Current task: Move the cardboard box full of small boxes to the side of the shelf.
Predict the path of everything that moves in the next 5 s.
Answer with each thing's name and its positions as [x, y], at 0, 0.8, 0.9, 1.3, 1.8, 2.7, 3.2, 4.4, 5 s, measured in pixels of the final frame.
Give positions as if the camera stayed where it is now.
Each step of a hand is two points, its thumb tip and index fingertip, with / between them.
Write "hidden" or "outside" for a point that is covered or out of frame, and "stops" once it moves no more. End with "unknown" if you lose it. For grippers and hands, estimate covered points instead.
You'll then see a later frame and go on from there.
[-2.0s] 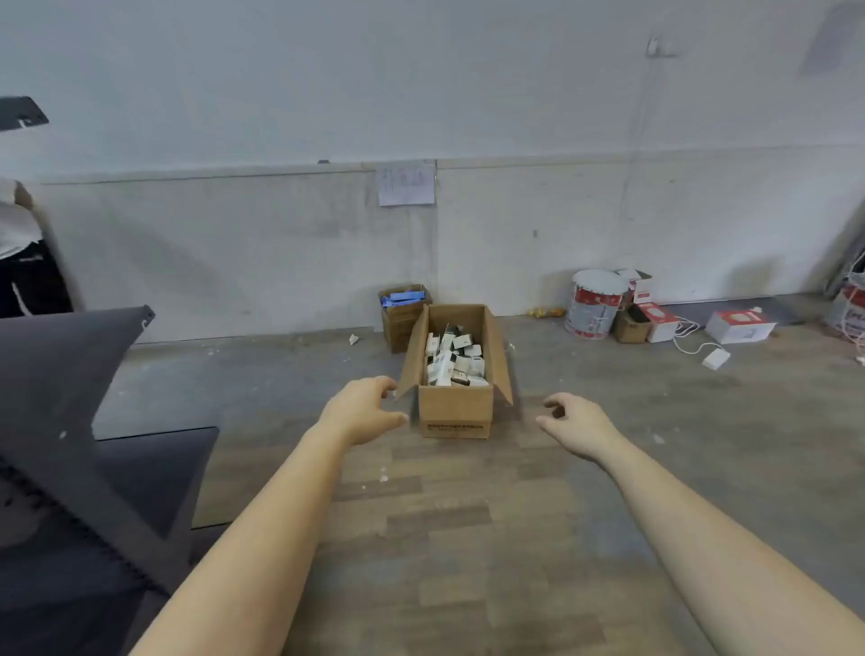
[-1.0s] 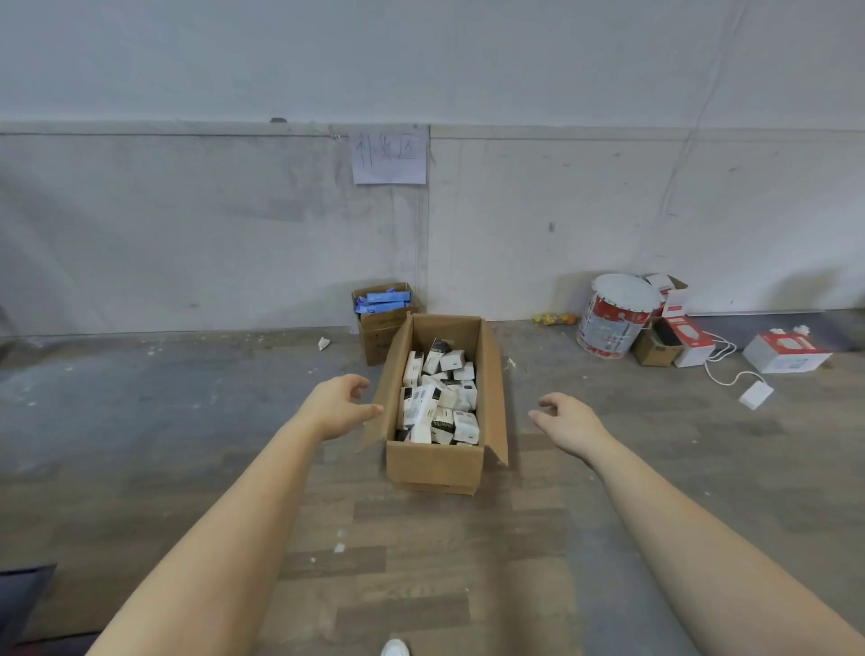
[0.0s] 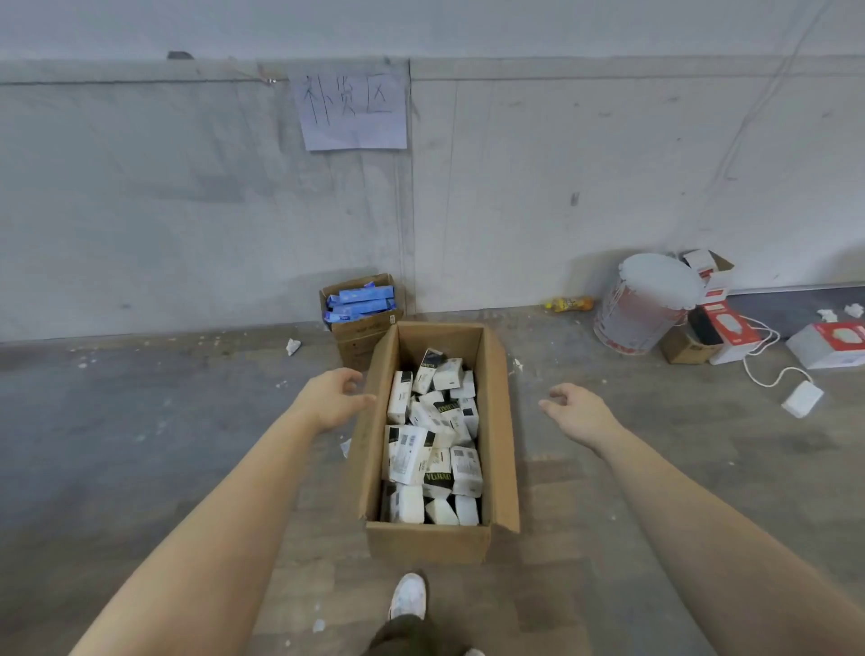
large open cardboard box: [435, 440] [435, 440] [436, 445] [436, 443] [435, 443] [438, 427] [442, 423] [422, 417] [388, 510]
left hand: [375, 397]/[359, 375] [385, 435]/[371, 427] [383, 440]/[365, 433] [364, 441]/[353, 452] [346, 434]/[313, 443] [377, 384]/[373, 393] [374, 388]/[376, 393] [316, 378]/[316, 385] [264, 607]/[272, 613]
right hand: [541, 402]/[551, 394] [502, 451]/[509, 447] [503, 456]/[509, 457] [505, 455]/[514, 465] [537, 451]/[555, 461] [499, 397]/[504, 403] [503, 398]/[505, 405] [496, 332]/[500, 338] [412, 380]/[421, 387]

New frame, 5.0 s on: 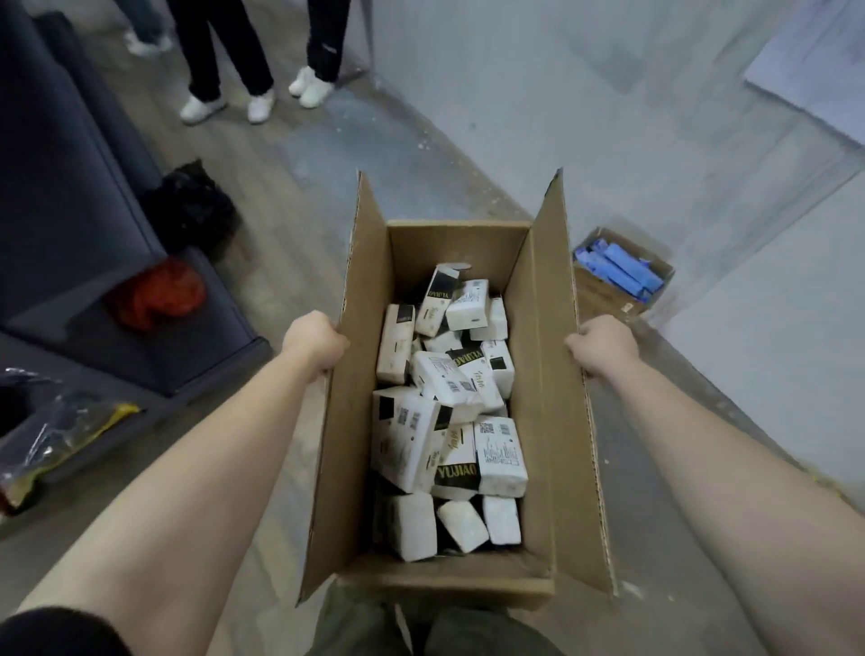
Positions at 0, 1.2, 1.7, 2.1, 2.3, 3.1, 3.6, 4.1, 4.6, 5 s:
large open cardboard box: [453, 403] outside outside outside outside outside outside outside outside outside
left hand: [338, 344]/[338, 353] outside outside outside outside unknown
right hand: [572, 343]/[573, 357] [17, 518]/[41, 520] outside outside outside outside outside outside outside outside

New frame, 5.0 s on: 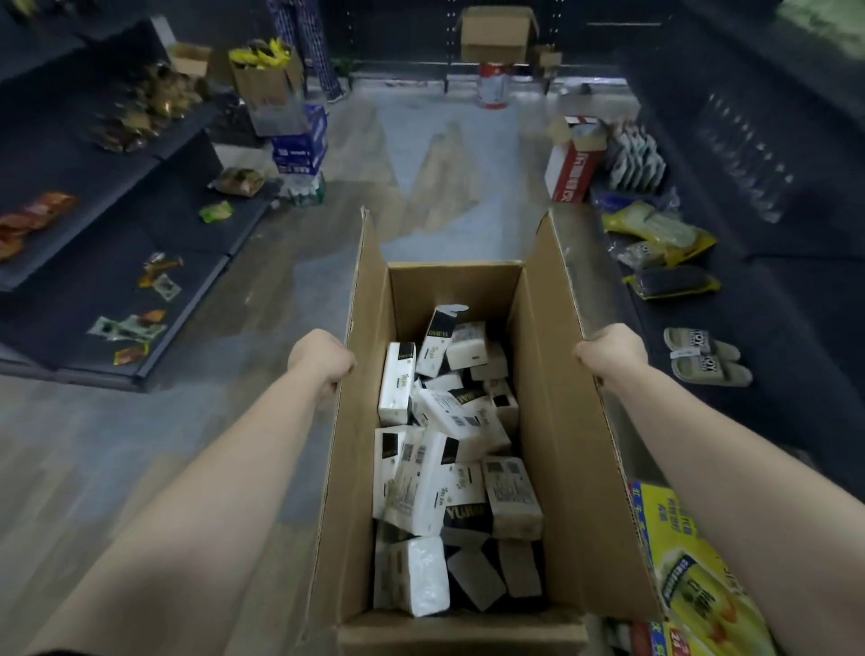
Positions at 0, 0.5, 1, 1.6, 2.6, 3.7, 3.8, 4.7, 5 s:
large open cardboard box: [459, 449] [505, 361] [532, 297] [587, 283] [639, 325] [788, 439] [800, 449] [834, 499] [832, 497]
left hand: [342, 368]/[341, 372] [421, 290]/[421, 285] [479, 231]/[480, 220] [574, 216]/[576, 213] [703, 278]/[702, 268] outside outside outside outside
right hand: [582, 352]/[584, 358] [617, 316]/[617, 321] [644, 292]/[642, 300] [687, 318]/[680, 323] [692, 420]/[681, 422] [738, 517]/[734, 502] [739, 518]/[736, 501] [760, 547]/[769, 537] [755, 546]/[763, 537]

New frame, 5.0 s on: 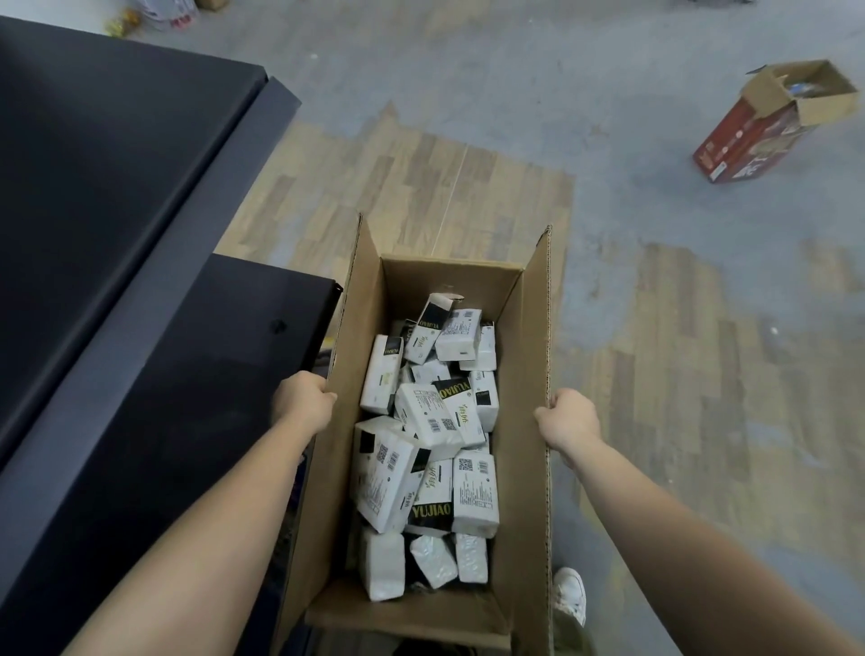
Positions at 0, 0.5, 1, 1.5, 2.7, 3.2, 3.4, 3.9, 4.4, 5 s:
large open cardboard box: [432, 444] [436, 443] [429, 442] [427, 450] [437, 441] [438, 420] [436, 420] [436, 417] [435, 416] [444, 397]
left hand: [330, 392]/[329, 400] [339, 389]/[333, 410] [333, 398]/[329, 396] [312, 412]/[311, 407] [313, 384]/[332, 383] [324, 374]/[331, 376] [323, 381]/[332, 386] [316, 383]/[322, 387] [312, 400]/[301, 383] [435, 504]/[406, 477]
right hand: [548, 414]/[554, 417] [550, 422]/[554, 426] [544, 415]/[549, 429] [588, 445]/[585, 457] [573, 384]/[574, 392] [559, 379]/[561, 386] [552, 387]/[560, 387] [574, 411]/[590, 396] [589, 428]/[613, 418] [642, 451]/[624, 430]

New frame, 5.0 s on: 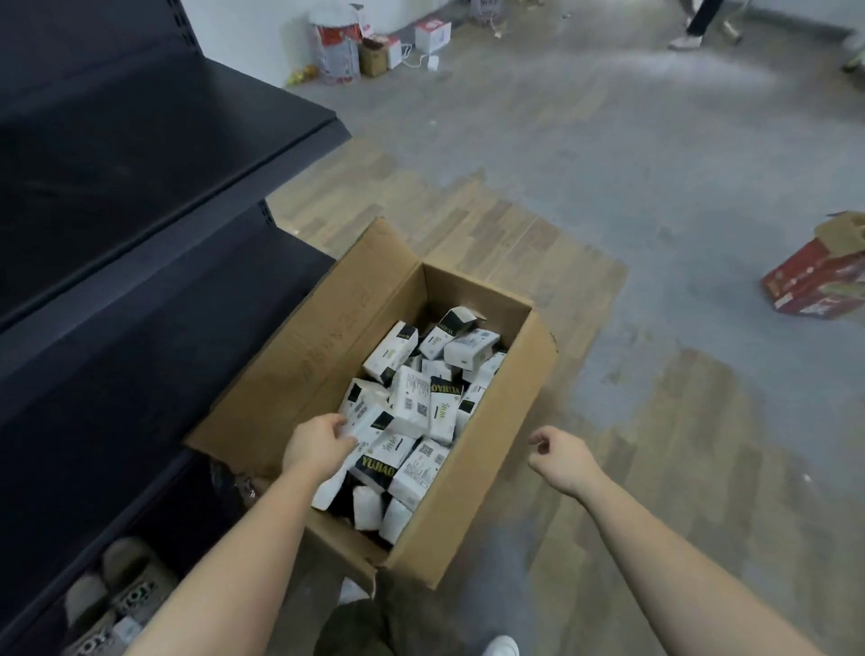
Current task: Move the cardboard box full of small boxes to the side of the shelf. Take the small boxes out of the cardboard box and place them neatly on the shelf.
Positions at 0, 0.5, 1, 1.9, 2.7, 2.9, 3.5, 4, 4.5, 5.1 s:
small white and black tissue pack: [368, 417] [368, 417] [368, 417] [368, 417] [356, 434] [353, 423] [335, 368] [331, 349] [217, 380] outside
left hand: [353, 435]/[344, 414] [347, 532]/[330, 513] [314, 510]/[295, 490] [345, 459]/[322, 454] [350, 469]/[331, 464] [344, 464]/[318, 452] [332, 411]/[285, 391] [316, 371]/[274, 365] [185, 426]/[123, 419] outside
right hand: [533, 460]/[530, 444] [519, 450]/[507, 422] [435, 414]/[416, 389] [401, 402]/[381, 388] [384, 422]/[362, 405] [381, 410]/[357, 390] [375, 346]/[348, 334] [364, 339]/[317, 305] [241, 354]/[185, 321] outside

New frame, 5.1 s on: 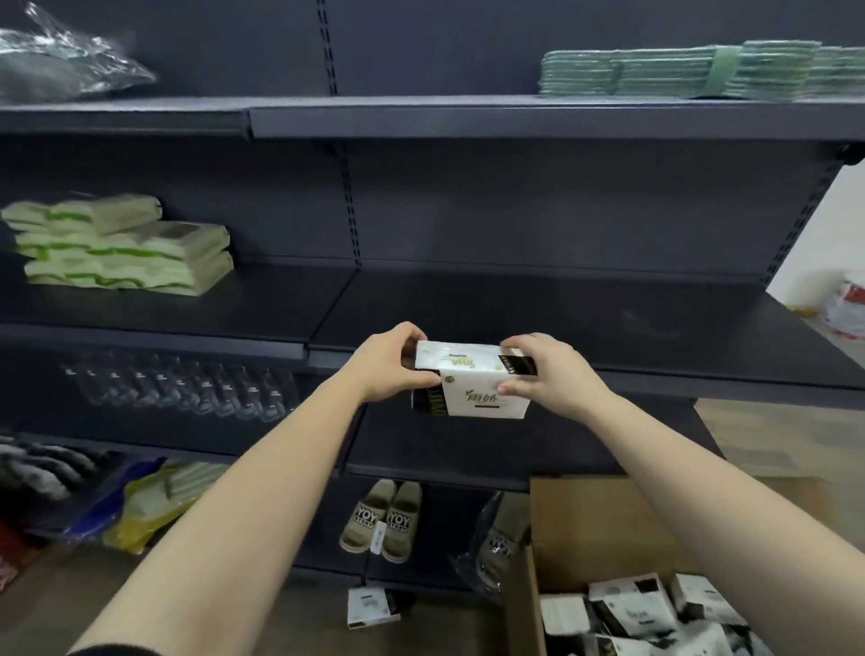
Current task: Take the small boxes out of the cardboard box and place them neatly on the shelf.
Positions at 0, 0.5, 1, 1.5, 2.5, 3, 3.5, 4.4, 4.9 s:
small white and black tissue pack: [472, 380] [424, 341] [407, 289] [398, 262] [400, 259] [400, 259] [400, 259] [400, 259] hidden
left hand: [439, 380]/[428, 349] [382, 342]/[374, 303] [363, 302]/[349, 275] [357, 280]/[347, 260] [389, 365]/[382, 335] [533, 486]/[526, 440] [728, 628]/[692, 563] [735, 611]/[692, 568] [690, 648]/[652, 608]
right hand: [495, 392]/[501, 347] [442, 346]/[451, 310] [417, 286]/[428, 265] [405, 259]/[419, 241] [446, 362]/[463, 330] [621, 527]/[639, 485] outside/[864, 655] outside/[813, 616] outside/[744, 628]

